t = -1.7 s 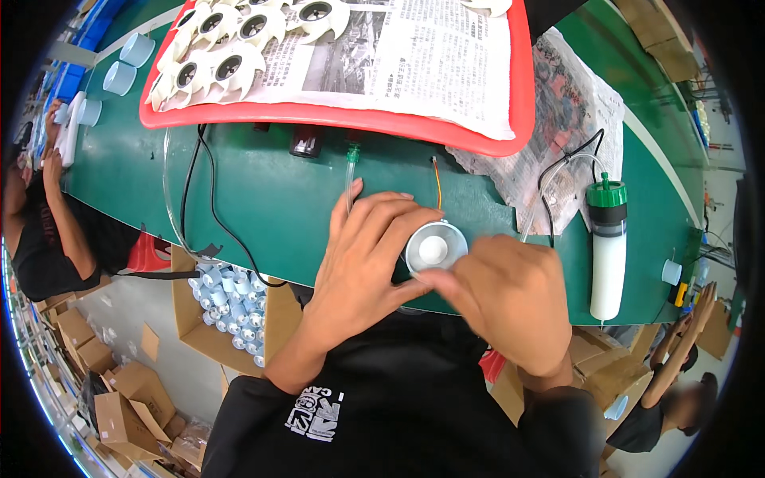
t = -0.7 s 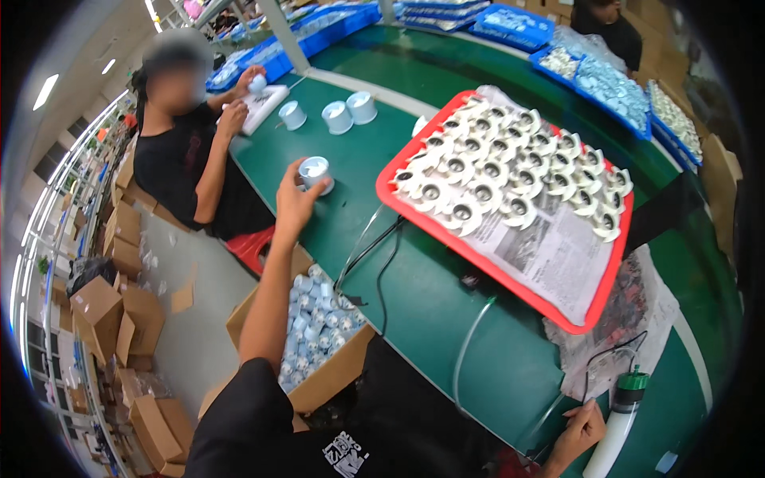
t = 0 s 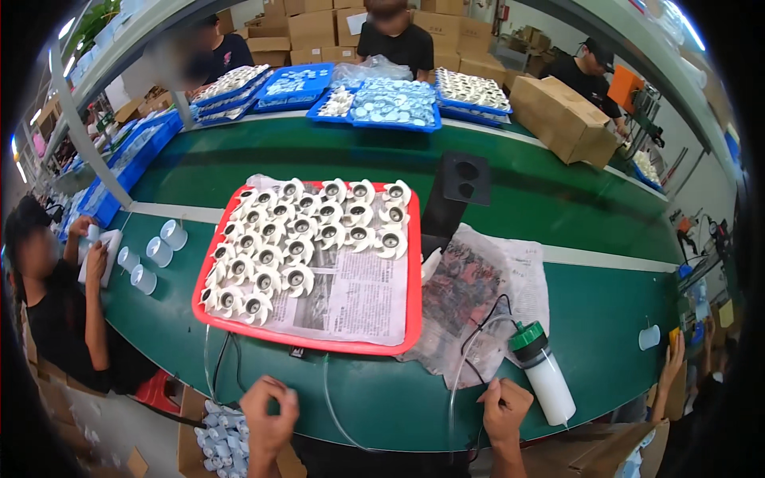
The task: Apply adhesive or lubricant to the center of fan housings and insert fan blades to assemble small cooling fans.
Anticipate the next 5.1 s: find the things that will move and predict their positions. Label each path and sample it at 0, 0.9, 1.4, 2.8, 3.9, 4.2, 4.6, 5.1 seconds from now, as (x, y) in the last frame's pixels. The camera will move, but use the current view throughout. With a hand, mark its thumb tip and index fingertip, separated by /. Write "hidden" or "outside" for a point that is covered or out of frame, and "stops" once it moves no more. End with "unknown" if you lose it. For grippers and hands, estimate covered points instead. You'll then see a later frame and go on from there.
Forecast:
light blue fan housing: (649, 338) (649, 338) (649, 338) (648, 331) (574, 298) (574, 298) (572, 298) (530, 340)
light blue fan housing: hidden hidden hidden hidden (649, 335) (649, 323) (588, 281) (557, 303)
left hand: (290, 389)/(280, 400) (268, 373)/(281, 408) (279, 377)/(289, 390) (270, 372)/(280, 401) (268, 371)/(282, 399) (270, 375)/(284, 403) (271, 373)/(283, 400) (300, 402)/(305, 413)
right hand: (492, 379)/(484, 399) (460, 392)/(472, 409) (471, 390)/(468, 408) (642, 332)/(655, 330) (655, 322)/(664, 322) (644, 325)/(650, 325) (589, 285)/(591, 291) (548, 336)/(557, 320)

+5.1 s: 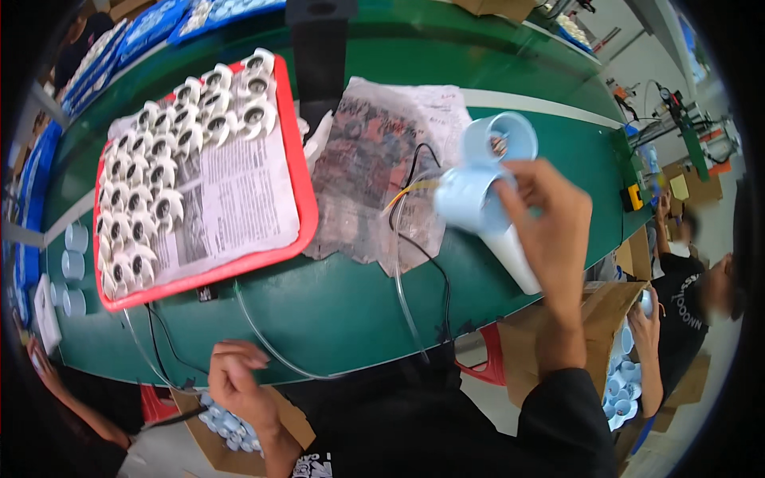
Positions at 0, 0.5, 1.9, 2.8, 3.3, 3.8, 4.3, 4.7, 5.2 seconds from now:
light blue fan housing: (473, 200) (347, 338) (371, 318) (388, 296) hidden hidden hidden (390, 295) (380, 301)
light blue fan housing: (500, 142) (344, 301) (327, 313) stops
white dispenser syringe with green cap: (512, 257) (512, 257) (606, 185) (392, 277) (396, 271) (391, 274) (387, 278) (388, 278) (474, 231)
left hand: (233, 354)/(249, 363) (336, 360)/(296, 326) (347, 349)/(297, 303) (349, 346)/(308, 308) unknown
right hand: (497, 187)/(503, 167) (359, 334)/(369, 310) (682, 195)/(621, 92) (496, 399)/(328, 157) (516, 378)/(332, 152) (518, 381)/(315, 155) (533, 396)/(288, 203) (531, 401)/(297, 208) (611, 263)/(492, 106)

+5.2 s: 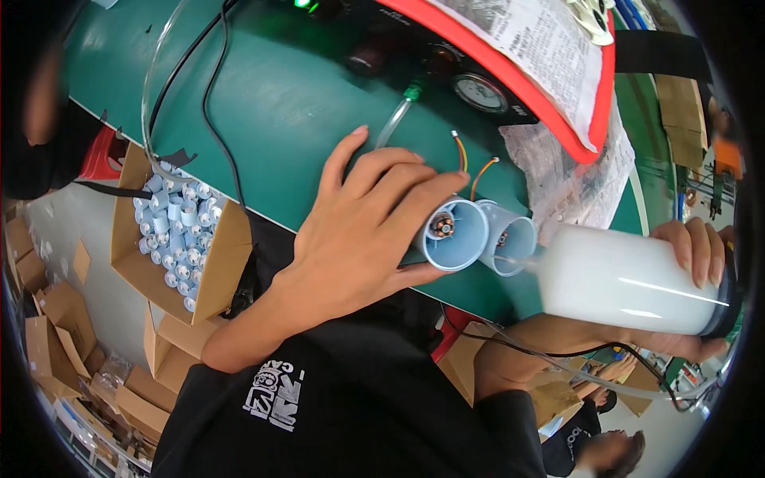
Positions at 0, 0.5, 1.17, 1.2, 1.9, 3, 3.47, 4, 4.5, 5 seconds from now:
light blue fan housing: (453, 233) (443, 232) (444, 234) (444, 234) (445, 234) (423, 235) (444, 225) (443, 214) (439, 209) (437, 206)
white dispenser syringe with green cap: (639, 282) (625, 273) (621, 279) (619, 280) (617, 283) (613, 293) stops
white fan blade: hidden hidden hidden hidden hidden outside outside outside (443, 211) (441, 211)
left hand: (432, 262)/(460, 180) (470, 271)/(502, 216) (470, 268)/(501, 216) (469, 268)/(501, 216) (471, 271)/(503, 215) (426, 268)/(448, 187) (441, 256)/(459, 184) (440, 244)/(453, 173) (437, 245)/(452, 166) (429, 236)/(450, 159)
right hand: (698, 374)/(728, 262) (690, 355)/(702, 228) (675, 394)/(706, 277) (677, 394)/(706, 278) (674, 401)/(695, 290) (615, 264)/(632, 254) (637, 190)/(660, 166) (508, 26)/(515, 17) (479, 205)/(484, 205) (475, 242)/(457, 214)

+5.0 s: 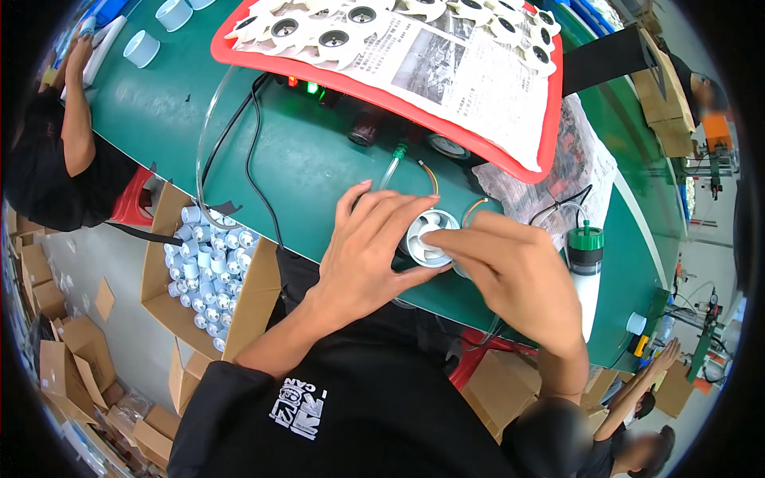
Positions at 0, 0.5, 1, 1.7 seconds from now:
light blue fan housing: (432, 238) (434, 237) (432, 240) (422, 206)
white fan blade: (430, 239) (433, 238) (431, 240) (422, 207)
left hand: (428, 263)/(434, 199) (433, 261)/(436, 198) (430, 263)/(436, 201) (469, 282)/(483, 226)
right hand: (457, 259)/(440, 239) (465, 261)/(448, 238) (466, 266)/(454, 244) (548, 89)/(538, 73)

